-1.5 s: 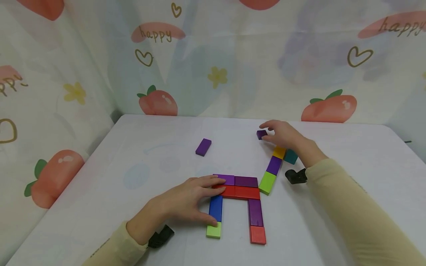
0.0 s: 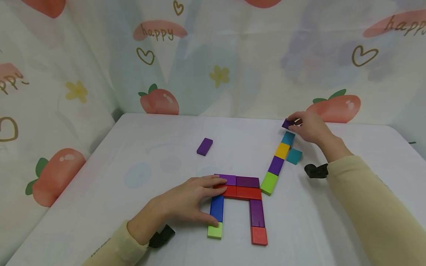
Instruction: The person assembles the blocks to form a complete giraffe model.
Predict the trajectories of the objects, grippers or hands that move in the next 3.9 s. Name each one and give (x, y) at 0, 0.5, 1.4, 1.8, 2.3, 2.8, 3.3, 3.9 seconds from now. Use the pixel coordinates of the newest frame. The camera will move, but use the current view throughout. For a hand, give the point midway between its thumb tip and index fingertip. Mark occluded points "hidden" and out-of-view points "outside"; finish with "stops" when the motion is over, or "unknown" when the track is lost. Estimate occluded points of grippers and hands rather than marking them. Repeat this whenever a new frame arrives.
right hand: (294, 124) (298, 127) (297, 131) (298, 132) (299, 129) (300, 137) (298, 152) (301, 156)

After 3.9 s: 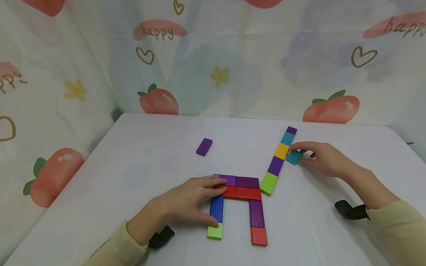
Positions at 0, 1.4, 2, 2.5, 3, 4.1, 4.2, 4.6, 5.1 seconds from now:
teal triangular block: (294, 157) (300, 153) (302, 142) (304, 136) (304, 135) (307, 136) stops
right hand: (301, 156) (306, 151) (308, 141) (312, 136) (311, 134) (291, 151) (285, 154) (271, 167) (260, 188)

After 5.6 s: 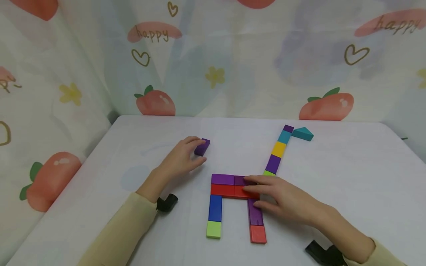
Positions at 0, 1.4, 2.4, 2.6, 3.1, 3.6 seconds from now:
purple rectangular block: (202, 147) (203, 146) (197, 162) (198, 166) (199, 176) hidden
left hand: (213, 151) (212, 147) (205, 163) (206, 167) (207, 178) unknown

